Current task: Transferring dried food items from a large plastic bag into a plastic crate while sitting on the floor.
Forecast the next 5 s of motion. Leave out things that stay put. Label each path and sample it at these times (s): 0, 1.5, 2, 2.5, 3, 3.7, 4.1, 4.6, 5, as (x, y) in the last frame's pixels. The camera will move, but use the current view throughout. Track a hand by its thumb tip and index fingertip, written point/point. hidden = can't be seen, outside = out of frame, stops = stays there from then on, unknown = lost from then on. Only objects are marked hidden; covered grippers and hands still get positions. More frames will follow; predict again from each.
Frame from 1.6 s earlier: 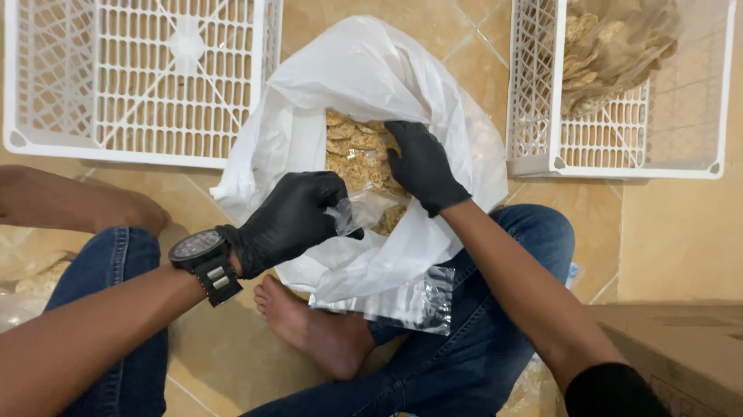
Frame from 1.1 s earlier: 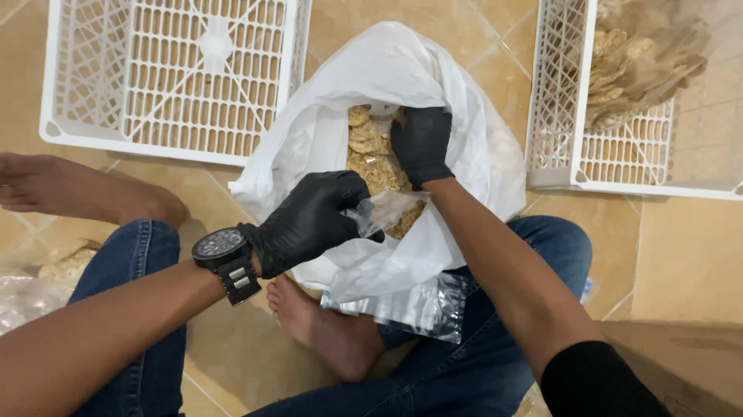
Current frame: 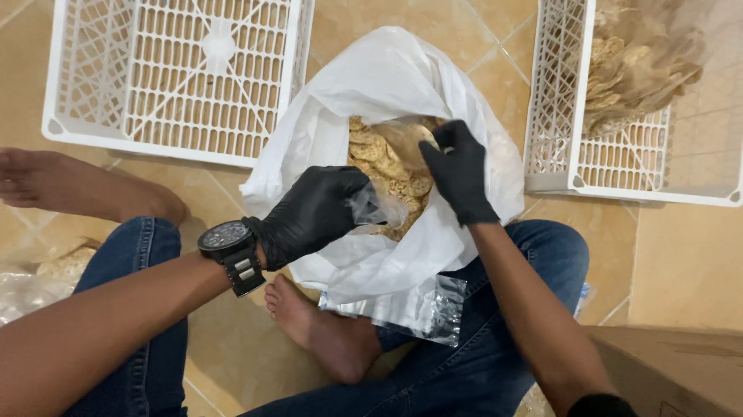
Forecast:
small clear plastic bag: (376, 208) (385, 210) (389, 216) (396, 192) (400, 171) (400, 171) (380, 187) (394, 185) (401, 188)
left hand: (375, 208)/(357, 209) (396, 238)/(376, 225) (390, 213)/(380, 208) (388, 180)/(400, 175) (402, 198)/(401, 140) (374, 182)/(367, 179) (359, 182)/(359, 174) (367, 185)/(362, 177) (384, 194)/(369, 191)
right hand: (420, 144)/(436, 136) (402, 188)/(397, 175) (396, 200)/(397, 188) (413, 174)/(408, 167) (435, 158)/(431, 158) (472, 141)/(463, 128) (406, 174)/(414, 162) (379, 174)/(382, 162) (555, 143)/(556, 132)

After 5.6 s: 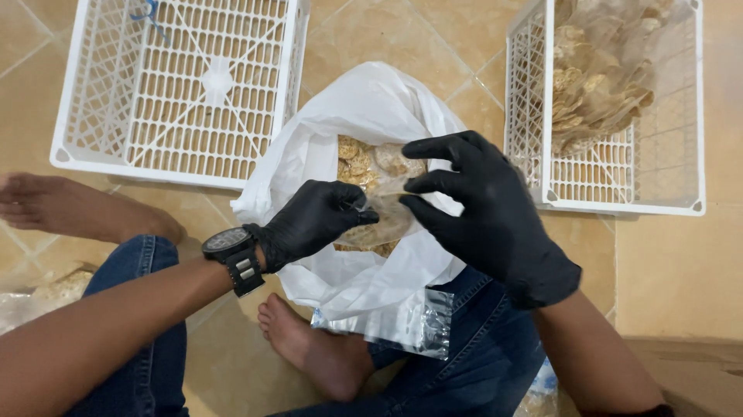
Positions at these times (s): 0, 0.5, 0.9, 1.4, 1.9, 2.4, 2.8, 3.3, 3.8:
small clear plastic bag: (383, 211) (381, 211) (380, 203) (383, 199) (364, 195) (378, 171) (374, 170) (384, 178) (347, 177)
left hand: (378, 217)/(353, 222) (380, 215)/(372, 220) (375, 202)/(369, 208) (388, 219)/(380, 214) (384, 233)/(396, 212) (382, 204)/(379, 202) (395, 221)/(394, 196) (409, 216)/(399, 201) (341, 176)/(348, 175)
right hand: (405, 193)/(413, 191) (388, 195)/(396, 193) (395, 190)/(393, 183) (403, 170)/(401, 170) (401, 178)/(375, 172) (440, 152)/(418, 148) (417, 167)/(393, 159) (409, 155)/(402, 139) (400, 192)/(395, 164)

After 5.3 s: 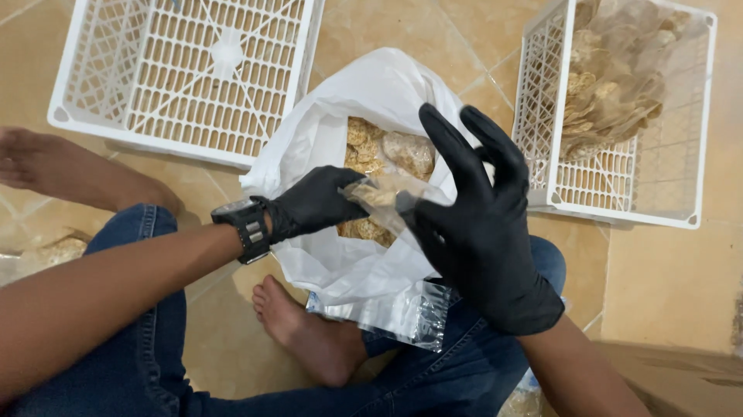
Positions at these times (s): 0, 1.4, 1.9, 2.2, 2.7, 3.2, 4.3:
small clear plastic bag: (385, 199) (384, 202) (372, 184) (361, 190) (352, 197) (355, 200) (375, 199)
left hand: (371, 212)/(368, 196) (368, 230)/(369, 208) (364, 202)/(367, 181) (353, 192)/(352, 170) (346, 182)/(347, 163) (345, 187)/(350, 167) (361, 199)/(363, 181)
right hand: (402, 193)/(424, 156) (433, 175)/(401, 188) (477, 121)/(466, 98) (400, 174)/(398, 159) (362, 151)/(363, 122) (357, 145)/(361, 133) (390, 199)/(399, 186)

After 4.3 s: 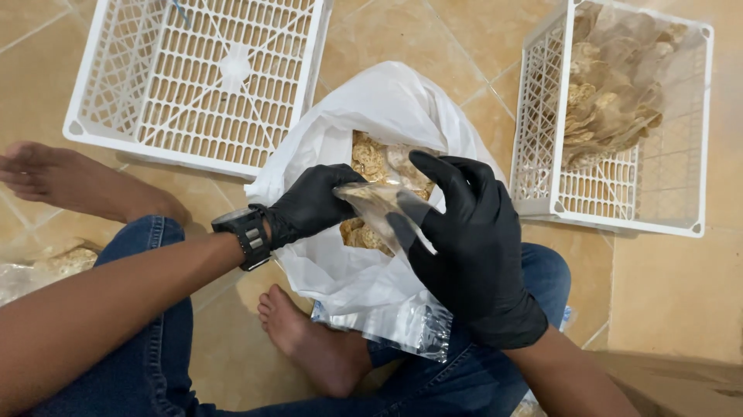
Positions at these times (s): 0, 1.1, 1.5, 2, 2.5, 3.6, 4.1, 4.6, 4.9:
small clear plastic bag: (381, 208) (361, 208) (370, 210) (376, 209) (377, 197) (364, 212) (364, 224) stops
round dried chip: hidden hidden (419, 158) (397, 210) (387, 198) hidden hidden hidden hidden
left hand: (366, 208)/(368, 191) (350, 194)/(355, 175) (351, 195)/(359, 182) (355, 201)/(360, 189) (358, 210)/(350, 200) (344, 199)/(358, 184) (359, 207)/(369, 184) stops
right hand: (397, 209)/(405, 196) (370, 177)/(376, 168) (437, 172)/(438, 167) (424, 222)/(417, 217) (424, 204)/(411, 200) (521, 133)/(499, 123) (387, 162)/(380, 147) (406, 154)/(411, 143) (406, 157)/(411, 164)

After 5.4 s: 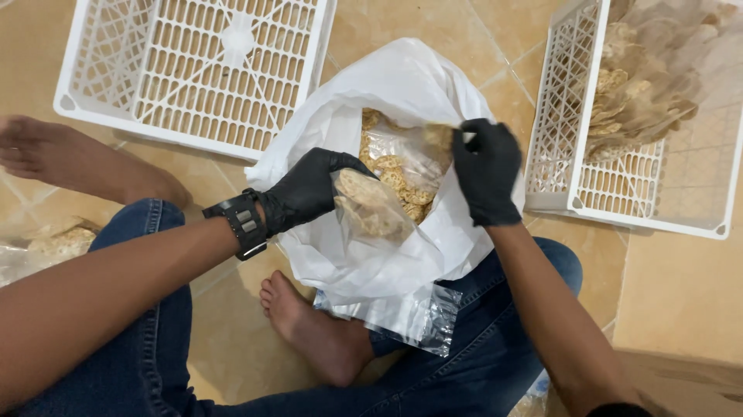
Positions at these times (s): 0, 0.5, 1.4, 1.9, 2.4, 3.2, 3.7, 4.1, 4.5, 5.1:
small clear plastic bag: (374, 211) (392, 207) (391, 197) (373, 206) (361, 198) (378, 198) (377, 198) (380, 193) (387, 182) (381, 184)
round dried chip: (443, 137) (442, 222) (399, 198) (370, 197) (354, 188) hidden hidden hidden hidden hidden
round dried chip: hidden hidden hidden hidden hidden (438, 239) (405, 222) (397, 209) (403, 184) (387, 180)
left hand: (361, 202)/(374, 179) (370, 203)/(365, 198) (368, 200)/(364, 192) (351, 183)/(365, 163) (345, 183)/(358, 154) (349, 184)/(361, 170) (356, 193)/(364, 180) (358, 196)/(362, 183) (361, 200)/(353, 188) (361, 206)/(355, 191)
right hand: (456, 132)/(462, 129) (468, 233)/(481, 243) (454, 239)/(453, 203) (489, 213)/(470, 193) (396, 189)/(398, 186) (483, 251)/(461, 225) (439, 266)/(400, 227) (444, 224)/(410, 202) (453, 207)/(424, 183) (432, 209)/(415, 182)

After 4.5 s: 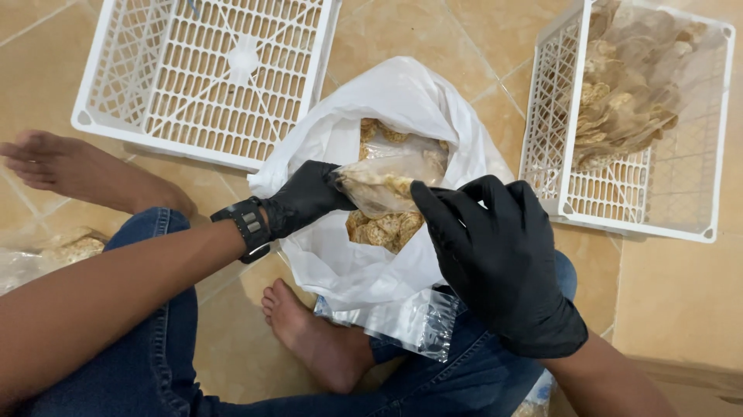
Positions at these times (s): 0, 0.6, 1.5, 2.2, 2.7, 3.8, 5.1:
small clear plastic bag: (383, 188) (377, 189) (389, 190) (386, 196) (376, 169) (393, 206) (399, 201)
round dried chip: (397, 185) (382, 182) (388, 192) (381, 193) (378, 165) hidden hidden
round dried chip: hidden hidden hidden hidden hidden (396, 229) (408, 211)
left hand: (359, 207)/(351, 196) (359, 213)/(354, 198) (369, 212)/(375, 190) (387, 234)/(392, 187) (378, 192)/(375, 148) (381, 215)/(388, 183) (385, 218)/(388, 183)
right hand: (443, 205)/(416, 184) (424, 209)/(407, 183) (455, 199)/(418, 194) (418, 191)/(399, 184) (415, 193)/(413, 182) (426, 224)/(413, 204) (436, 228)/(409, 195)

